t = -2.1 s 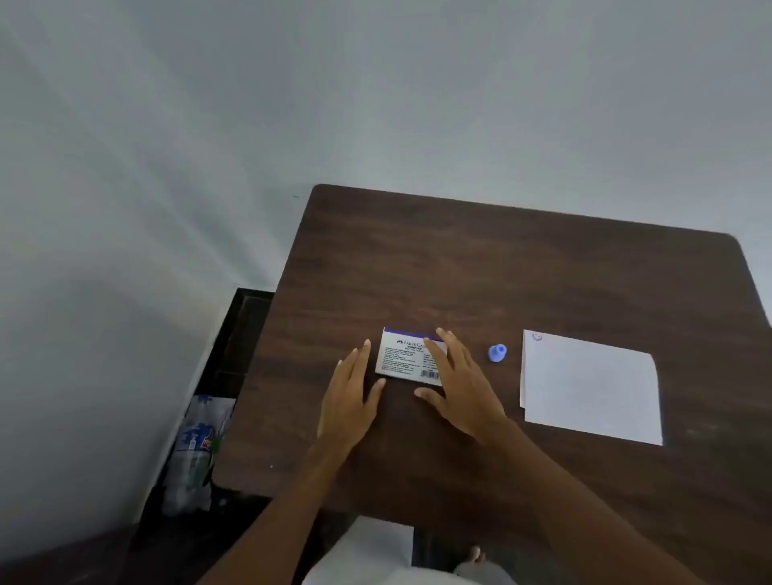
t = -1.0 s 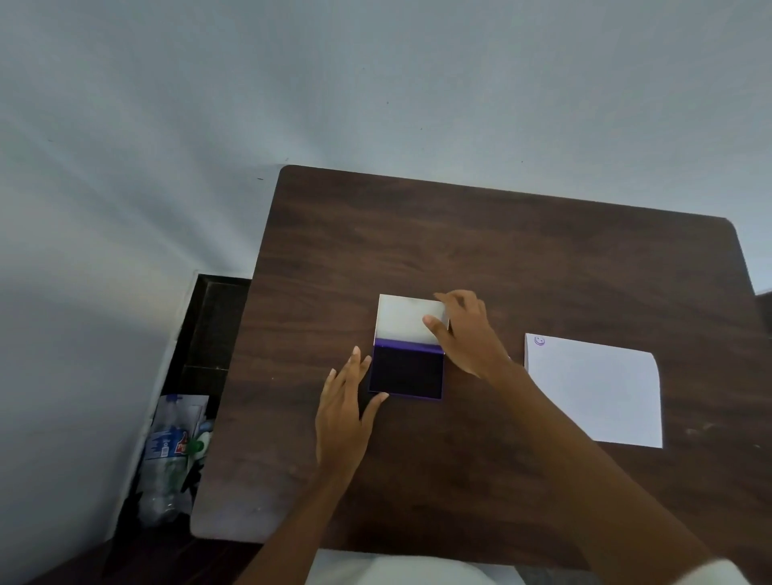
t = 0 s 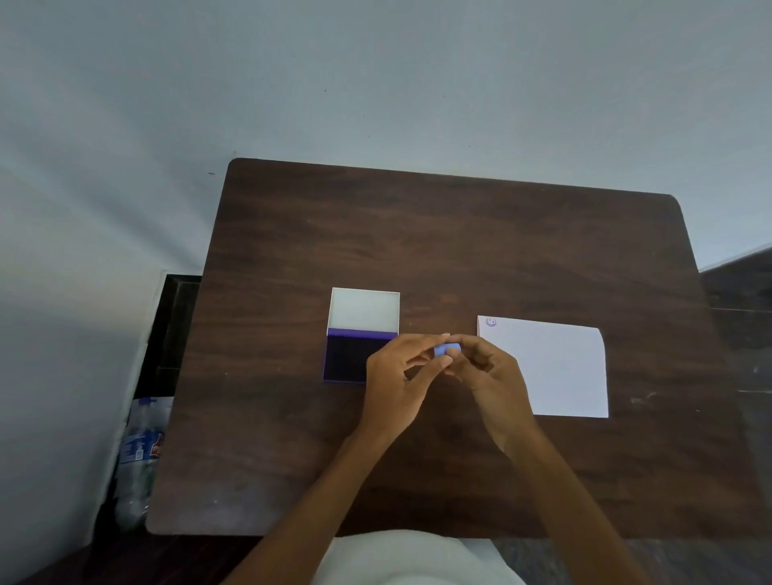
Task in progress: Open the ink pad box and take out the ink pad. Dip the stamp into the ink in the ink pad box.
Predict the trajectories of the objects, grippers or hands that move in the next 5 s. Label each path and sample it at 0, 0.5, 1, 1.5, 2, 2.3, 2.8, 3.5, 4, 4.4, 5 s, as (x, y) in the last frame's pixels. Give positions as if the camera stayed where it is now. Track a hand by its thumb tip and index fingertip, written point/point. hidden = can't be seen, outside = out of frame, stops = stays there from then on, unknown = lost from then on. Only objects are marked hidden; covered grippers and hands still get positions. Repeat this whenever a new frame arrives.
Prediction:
small blue round stamp: (451, 349) (468, 346) (500, 336) (508, 327) (487, 333) (464, 341) (398, 342) (346, 355) (373, 357) (378, 375) (377, 373)
round blue stamp cap: (438, 350) (417, 352) (444, 354) stops
left hand: (445, 354)/(437, 333) (425, 355)/(421, 338) (457, 356)/(447, 343) (453, 359)/(442, 339) (494, 350)/(475, 314) (466, 350)/(452, 324) (393, 356)/(381, 331) (348, 388)/(326, 345) stops
right hand: (446, 347)/(443, 338) (475, 352)/(463, 335) (505, 343)/(485, 326) (510, 333)/(497, 318) (498, 332)/(475, 318) (477, 343)/(464, 329) (402, 343)/(403, 330) (346, 378)/(348, 360) (373, 369)/(374, 355) (380, 391)/(379, 373) (380, 391)/(379, 371)

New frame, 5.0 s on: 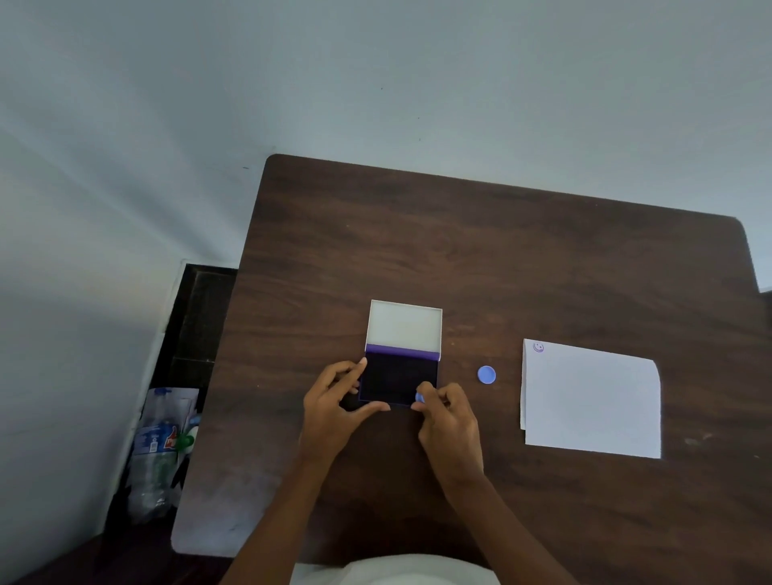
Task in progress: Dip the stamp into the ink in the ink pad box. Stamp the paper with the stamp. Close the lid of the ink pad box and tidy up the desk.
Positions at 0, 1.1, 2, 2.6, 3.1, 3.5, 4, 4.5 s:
small blue round stamp: (420, 397) (495, 390) (574, 345) (569, 343) (570, 345) (674, 360) (626, 380) (501, 374)
left hand: (387, 408)/(365, 365) (387, 403)/(361, 356) (547, 418)/(538, 384) (543, 415)/(535, 388) (543, 414)/(535, 385) (546, 407)/(538, 380) (506, 390)/(493, 359) (468, 385)/(457, 357)
right hand: (419, 414)/(419, 394) (483, 392)/(487, 384) (555, 352)/(562, 340) (554, 344)/(553, 354) (560, 356)/(547, 350) (645, 356)/(649, 351) (596, 375)/(601, 367) (490, 374)/(495, 368)

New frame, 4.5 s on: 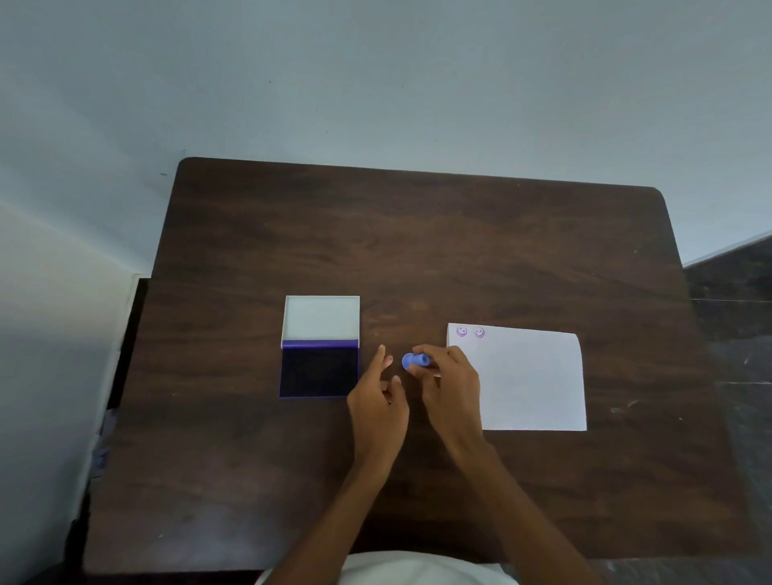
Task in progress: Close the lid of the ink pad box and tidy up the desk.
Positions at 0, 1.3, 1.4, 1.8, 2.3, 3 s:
purple ink pad box with white hinged lid: (321, 345) (321, 345) (321, 345) (322, 345) (322, 347) (324, 370)
left hand: (391, 374)/(380, 347) (293, 340)/(299, 326) (266, 334)/(269, 320) (273, 316)/(269, 303) (273, 319)/(275, 304) (278, 392)/(283, 374)
right hand: (415, 362)/(422, 355) (416, 363)/(425, 338) (410, 351)/(411, 330) (356, 330)/(367, 307) (355, 346)/(371, 311) (368, 419)/(359, 375)

